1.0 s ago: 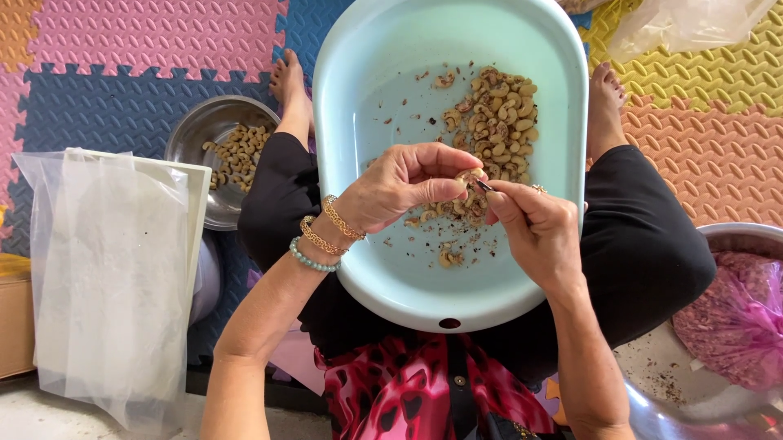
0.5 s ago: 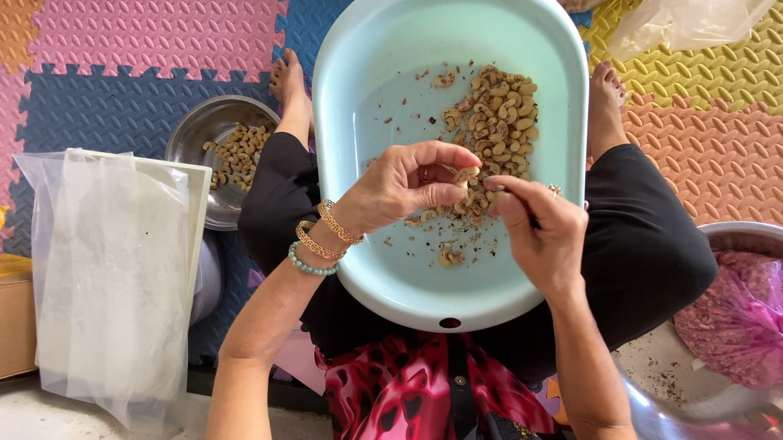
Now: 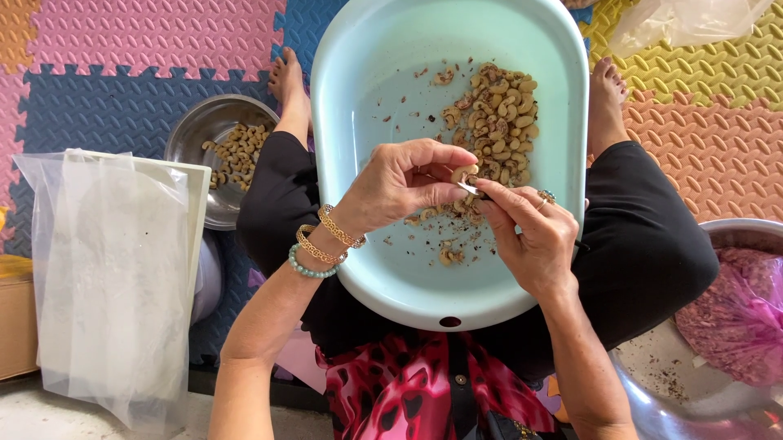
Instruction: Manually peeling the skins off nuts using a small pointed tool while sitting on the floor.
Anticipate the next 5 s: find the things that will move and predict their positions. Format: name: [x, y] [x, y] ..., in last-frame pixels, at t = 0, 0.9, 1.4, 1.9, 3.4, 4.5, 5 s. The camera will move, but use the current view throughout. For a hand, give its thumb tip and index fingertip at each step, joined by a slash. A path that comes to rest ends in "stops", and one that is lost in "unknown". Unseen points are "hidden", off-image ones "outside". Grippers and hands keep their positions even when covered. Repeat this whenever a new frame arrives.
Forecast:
small black-handled peeling knife: [520, 214] [517, 213] [518, 215] [522, 213] [304, 314] [518, 236] [520, 229]
cashew nut: [464, 175] [461, 177] [461, 178] [462, 179] [244, 319] [466, 194] [463, 188]
left hand: [461, 198]/[469, 160] [461, 199]/[465, 164] [455, 198]/[464, 167] [456, 199]/[462, 169] [239, 341]/[237, 327] [466, 217]/[467, 178] [466, 213]/[458, 172]
right hand: [490, 199]/[481, 187] [486, 194]/[480, 182] [483, 199]/[476, 189] [489, 191]/[486, 176] [264, 330]/[253, 316] [487, 215]/[472, 204] [484, 209]/[476, 195]

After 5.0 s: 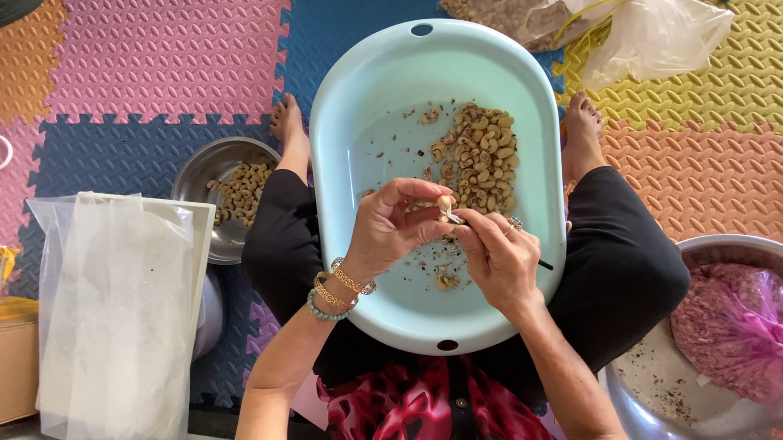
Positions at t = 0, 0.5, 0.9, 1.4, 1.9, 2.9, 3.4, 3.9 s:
left hand: [448, 229]/[439, 193] [445, 225]/[439, 193] [439, 217]/[435, 192] [439, 218]/[432, 191] [428, 206]/[427, 193] [446, 229]/[448, 195] [444, 234]/[443, 197] [441, 234]/[441, 200]
right hand: [463, 225]/[456, 212] [464, 221]/[461, 209] [470, 220]/[462, 209] [463, 220]/[457, 212] [474, 210]/[465, 203] [460, 227]/[461, 213] stops

